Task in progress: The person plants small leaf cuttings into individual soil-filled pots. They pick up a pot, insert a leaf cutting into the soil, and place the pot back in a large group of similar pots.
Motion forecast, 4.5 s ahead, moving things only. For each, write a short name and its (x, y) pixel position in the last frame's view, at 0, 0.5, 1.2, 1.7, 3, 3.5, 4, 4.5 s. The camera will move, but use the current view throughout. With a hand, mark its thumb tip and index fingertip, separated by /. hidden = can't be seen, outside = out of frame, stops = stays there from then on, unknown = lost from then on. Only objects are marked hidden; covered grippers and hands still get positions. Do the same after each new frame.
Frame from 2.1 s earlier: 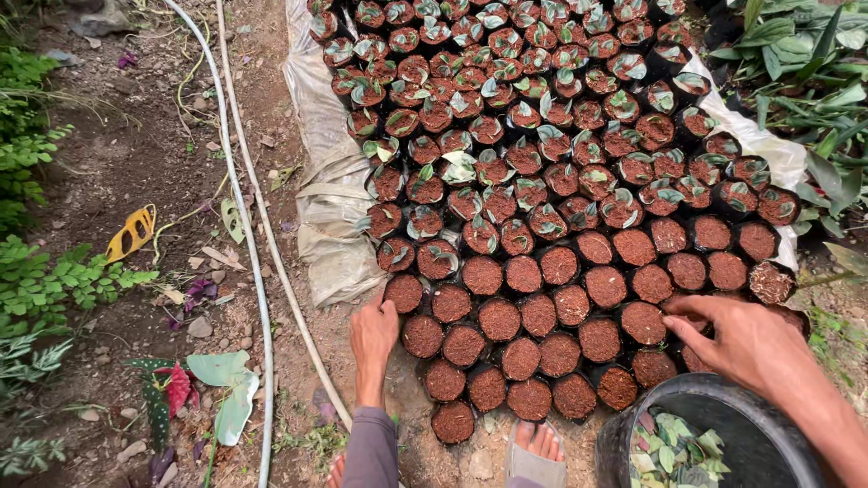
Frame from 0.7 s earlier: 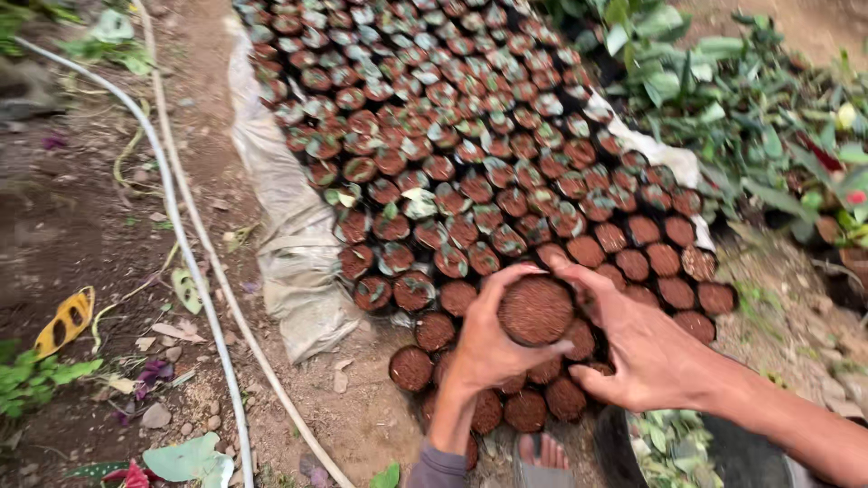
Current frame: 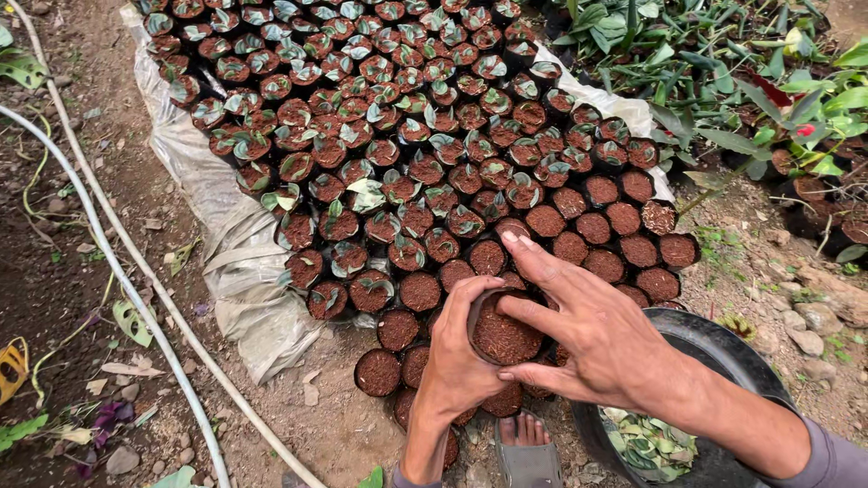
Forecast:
black soil-filled pot: (506, 328) (510, 336) (507, 331) (501, 337) (509, 331) (495, 326) (518, 340) (529, 350)
left hand: (536, 368)/(497, 279) (532, 373)/(502, 289) (526, 358)/(493, 277) (527, 358)/(486, 280) (538, 356)/(503, 284) (533, 357)/(498, 284) (536, 375)/(504, 291) (538, 391)/(520, 305)
right hand: (507, 380)/(505, 302) (522, 385)/(515, 316) (516, 401)/(512, 339) (511, 401)/(498, 348) (556, 367)/(553, 341) outside (617, 423)/(628, 403) (632, 396)/(636, 393)

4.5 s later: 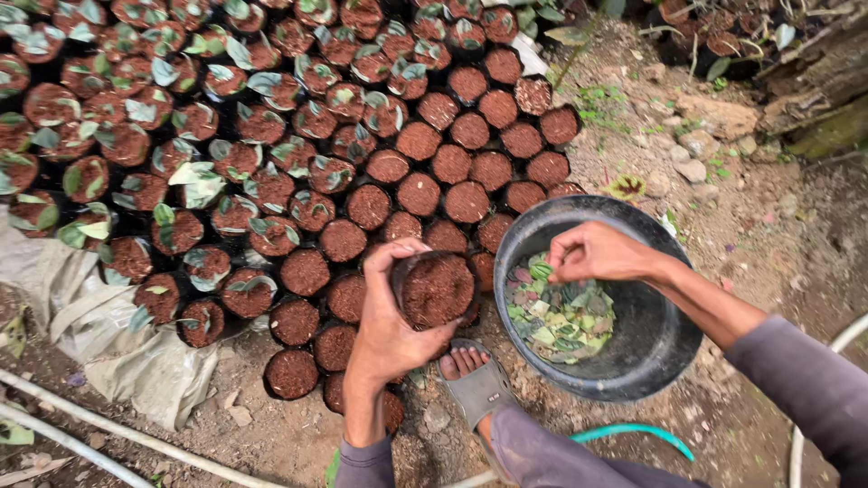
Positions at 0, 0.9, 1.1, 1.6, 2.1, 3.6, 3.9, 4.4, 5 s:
black soil-filled pot: (435, 289) (457, 312) (469, 319) (466, 327) (458, 333) (372, 341) (369, 346) (339, 311) (322, 282)
small green leaf cutting: (540, 270) (465, 295) (468, 301) (462, 306) (451, 301) (346, 306) (340, 313) (326, 267) (270, 249)
left hand: (458, 322)/(410, 249) (469, 353)/(435, 261) (470, 361)/(443, 265) (468, 371)/(435, 267) (451, 370)/(414, 278) (394, 387)/(324, 271) (397, 393)/(317, 272) (391, 340)/(297, 252) (361, 301)/(283, 211)
right hand: (555, 280)/(558, 275) (478, 308)/(470, 285) (488, 311)/(478, 289) (472, 318)/(463, 287) (461, 306)/(435, 270) (355, 332)/(329, 266) (340, 332)/(319, 280) (348, 338)/(334, 310) (332, 320)/(304, 291)

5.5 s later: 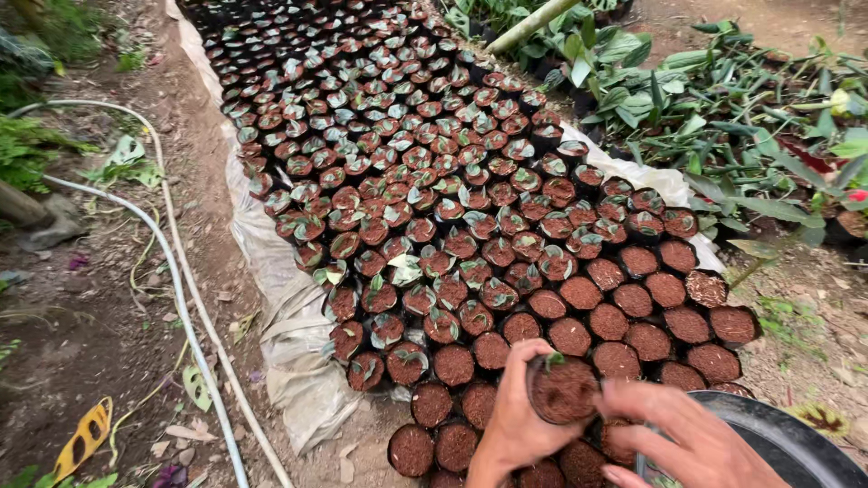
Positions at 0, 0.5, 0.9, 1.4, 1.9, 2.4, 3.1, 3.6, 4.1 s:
black soil-filled pot: (563, 389) (552, 406) (580, 428) (576, 427) (568, 422) (572, 413) (561, 406) (572, 410) (574, 412)
small green leaf cutting: (553, 361) (546, 379) (579, 399) (576, 398) (568, 393) (565, 383) (551, 379) (563, 382) (564, 385)
pale green leaf cutting: hidden hidden hidden hidden hidden (643, 432) (617, 445) (601, 436) (614, 449)
left hand: (593, 422)/(553, 349) (576, 441)/(550, 368) (597, 464)/(577, 386) (593, 464)/(573, 385) (587, 459)/(565, 380) (589, 447)/(559, 370) (589, 436)/(540, 361) (603, 442)/(552, 365) (600, 448)/(553, 368)
right hand: (610, 463)/(619, 437) outside outside outside (701, 486)/(690, 477) (657, 451)/(663, 429) (634, 458)/(622, 443) (620, 446)/(625, 432) (622, 458)/(640, 462)

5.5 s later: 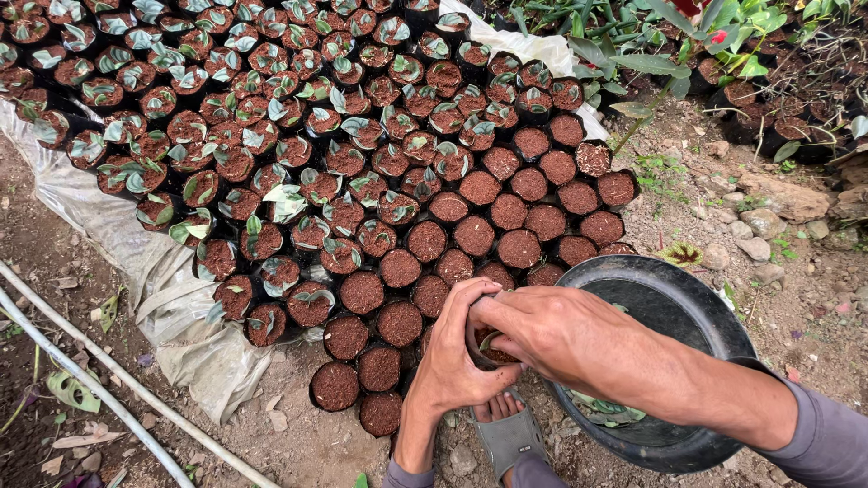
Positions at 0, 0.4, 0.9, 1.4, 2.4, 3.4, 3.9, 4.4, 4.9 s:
black soil-filled pot: (495, 339) (498, 342) (503, 345) (486, 328) (488, 329) (461, 325) (451, 313) (436, 300) (453, 309)
small green leaf cutting: hidden hidden hidden (489, 294) hidden (455, 293) (444, 283) (437, 272) (456, 280)
pale green leaf cutting: (488, 346) (486, 341) (482, 335) (480, 330) hidden (449, 331) (436, 319) (419, 300) (437, 308)
left hand: (517, 367)/(494, 285) (519, 369)/(500, 288) (522, 374)/(506, 289) (510, 362)/(482, 282) (513, 360)/(486, 282) (501, 355)/(456, 279) (492, 338)/(434, 277) (475, 332)/(428, 266) (494, 344)/(444, 271)
right hand: (510, 358)/(490, 320) (506, 355)/(484, 310) (505, 350)/(485, 295) (519, 354)/(513, 323) (505, 357)/(493, 338) (537, 379)/(496, 328) (566, 384)/(594, 372) (607, 358)/(597, 343) (609, 362)/(577, 325)

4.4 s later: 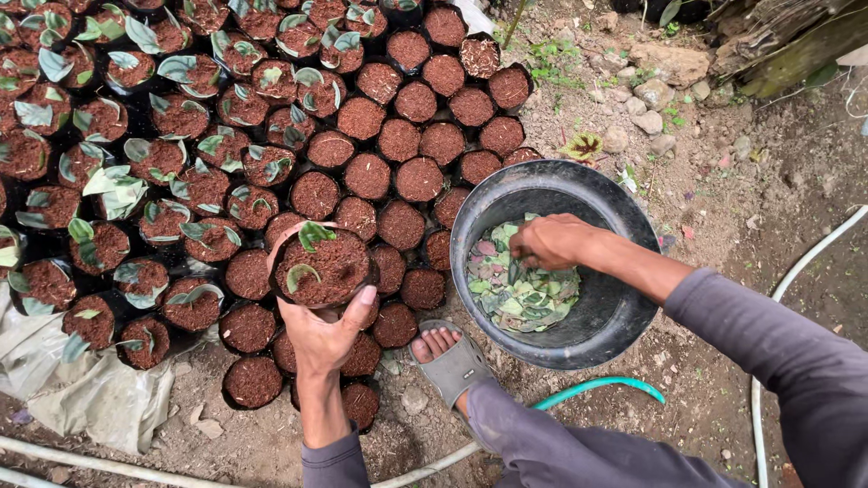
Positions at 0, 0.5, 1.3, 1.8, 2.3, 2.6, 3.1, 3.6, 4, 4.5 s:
black soil-filled pot: (323, 267) (346, 272) (352, 275) (357, 272) (373, 262) (372, 265) (355, 271) (361, 277) (371, 282) (374, 288)
small green leaf cutting: (315, 236) (341, 239) (348, 241) (355, 238) (347, 247) (345, 250) (324, 258) (342, 275) (357, 284) (368, 294)
pale green leaf cutting: (301, 274) (326, 276) (333, 279) (341, 274) (374, 278) (373, 280) (357, 286) (374, 292) (384, 295) (388, 303)
dark green leaf cutting: hidden hidden hidden (500, 240) (436, 252) (416, 256) (431, 300) (388, 244) (394, 247) (390, 264)
left hand: (376, 290)/(303, 231) (402, 296)/(323, 231) (404, 298)/(329, 234) (409, 294)/(337, 235) (408, 274)/(328, 224) (409, 279)/(333, 231) (397, 273)/(306, 239) (397, 267)/(313, 253) (404, 270)/(323, 261) (406, 275)/(329, 272)
right hand: (530, 265)/(519, 253) (533, 268)/(498, 240) (519, 260)/(516, 257) (503, 245)/(493, 244) (452, 259)/(434, 244) (431, 250)/(423, 247) (441, 307)/(441, 305) (406, 252)/(404, 236) (400, 258)/(408, 244) (386, 270)/(397, 256)

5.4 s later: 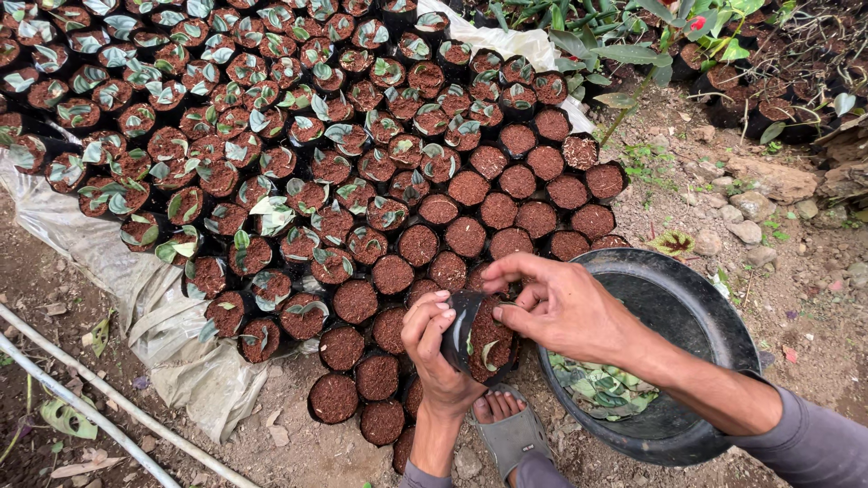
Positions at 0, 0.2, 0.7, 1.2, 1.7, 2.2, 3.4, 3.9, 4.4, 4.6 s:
black soil-filled pot: (479, 336) (482, 340) (471, 331) (475, 336) (481, 339) (396, 321) (258, 381) (248, 389) stops
black soil-filled pot: (342, 348) (342, 348) (342, 348) (342, 348) (342, 348) (342, 348) (342, 348) (321, 354) (322, 305) (347, 291)
small green leaf cutting: (469, 343) (474, 347) (455, 336) (459, 343) (469, 345) (374, 311) hidden hidden hidden hidden
pale green leaf cutting: (488, 354) (492, 357) (477, 349) (481, 355) (487, 357) (397, 334) hidden hidden hidden hidden
dark green leaf cutting: (499, 309) (505, 309) (492, 310) (497, 309) (508, 312) (424, 298) hidden hidden hidden hidden
left hand: (508, 332)/(450, 314) (508, 334)/(456, 317) (501, 326)/(441, 301) (509, 335)/(442, 309) (512, 338)/(452, 312) (434, 318)/(368, 295) (264, 410)/(229, 380) (225, 446)/(193, 421) outside outside
right hand: (499, 317)/(485, 282) (504, 319)/(488, 297) (502, 309)/(473, 285) (491, 326)/(484, 296) (503, 323)/(492, 295) (464, 281)/(441, 268) (353, 335)/(365, 323) (283, 335)/(298, 330) (293, 298)/(304, 306) (322, 282)/(337, 288)

